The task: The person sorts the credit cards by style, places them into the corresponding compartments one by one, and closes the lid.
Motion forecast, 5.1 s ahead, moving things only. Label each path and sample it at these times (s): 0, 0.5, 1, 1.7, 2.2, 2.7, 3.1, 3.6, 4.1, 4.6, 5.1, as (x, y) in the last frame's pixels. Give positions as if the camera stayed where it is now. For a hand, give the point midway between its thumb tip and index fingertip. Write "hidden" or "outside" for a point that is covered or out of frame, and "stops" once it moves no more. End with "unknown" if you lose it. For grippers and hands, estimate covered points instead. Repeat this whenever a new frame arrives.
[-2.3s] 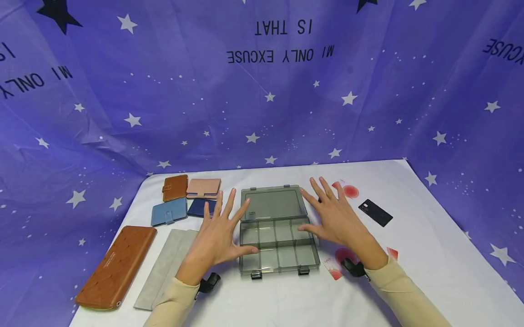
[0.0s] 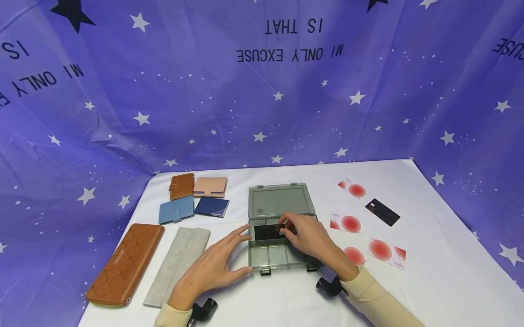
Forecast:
black credit card: (382, 213) (382, 213) (382, 213) (383, 212) (382, 211) (365, 208) (310, 217) (273, 230) (266, 232) stops
right hand: (278, 229) (273, 232) (325, 205) (386, 214) (389, 217) (376, 203) (319, 210) (281, 225) (275, 229) (301, 222) (347, 220)

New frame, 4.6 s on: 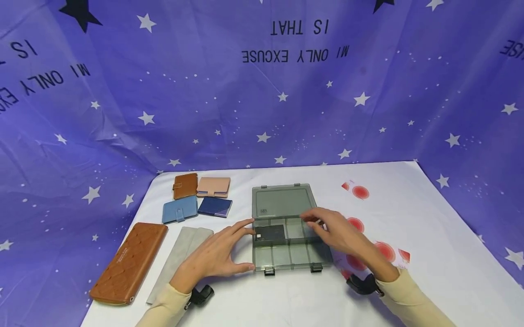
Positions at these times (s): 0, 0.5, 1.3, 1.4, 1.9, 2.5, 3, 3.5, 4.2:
red and white credit card: (354, 223) (354, 223) (350, 226) (350, 227) (338, 214) (280, 257) (270, 258) stops
right hand: (304, 223) (351, 222) (357, 230) (358, 228) (349, 216) (289, 253) (280, 255) (286, 256) (349, 194)

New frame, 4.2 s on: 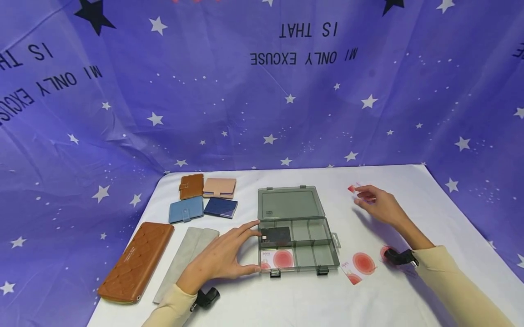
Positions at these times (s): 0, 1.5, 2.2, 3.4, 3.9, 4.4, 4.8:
red and white credit card: (360, 193) (346, 190) (290, 240) (276, 258) stops
red and white credit card: (388, 254) (388, 254) (388, 254) (388, 254) (388, 254) (397, 256) (379, 233)
right hand: (356, 197) (357, 187) (300, 235) (326, 248) (389, 253) (406, 262) (391, 231)

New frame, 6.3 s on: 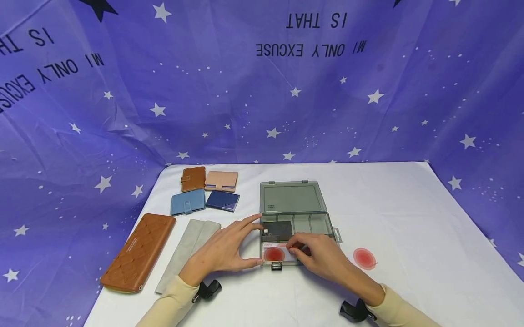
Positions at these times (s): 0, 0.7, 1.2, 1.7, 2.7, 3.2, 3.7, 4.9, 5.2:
red and white credit card: (363, 259) (363, 259) (363, 259) (362, 264) (357, 216) (290, 246) (278, 251) stops
left hand: (263, 245) (262, 246) (261, 246) (262, 246) (262, 245) (262, 245) (262, 245) (255, 195) (254, 195)
right hand: (288, 251) (298, 242) (347, 239) (363, 261) (364, 214) (296, 240) (285, 249) (319, 198) (321, 196)

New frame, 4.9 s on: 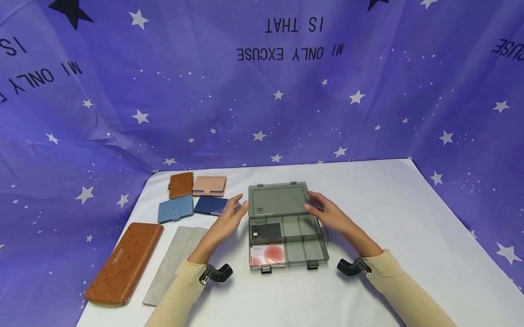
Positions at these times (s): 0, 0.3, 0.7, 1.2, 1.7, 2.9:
translucent gray compartment box with lid: (285, 225) (285, 224) (285, 221) (289, 230) (288, 240) (288, 240)
left hand: (243, 198) (242, 198) (238, 190) (251, 201) (264, 260) (267, 262)
right hand: (306, 199) (308, 196) (315, 187) (316, 199) (317, 248) (311, 262)

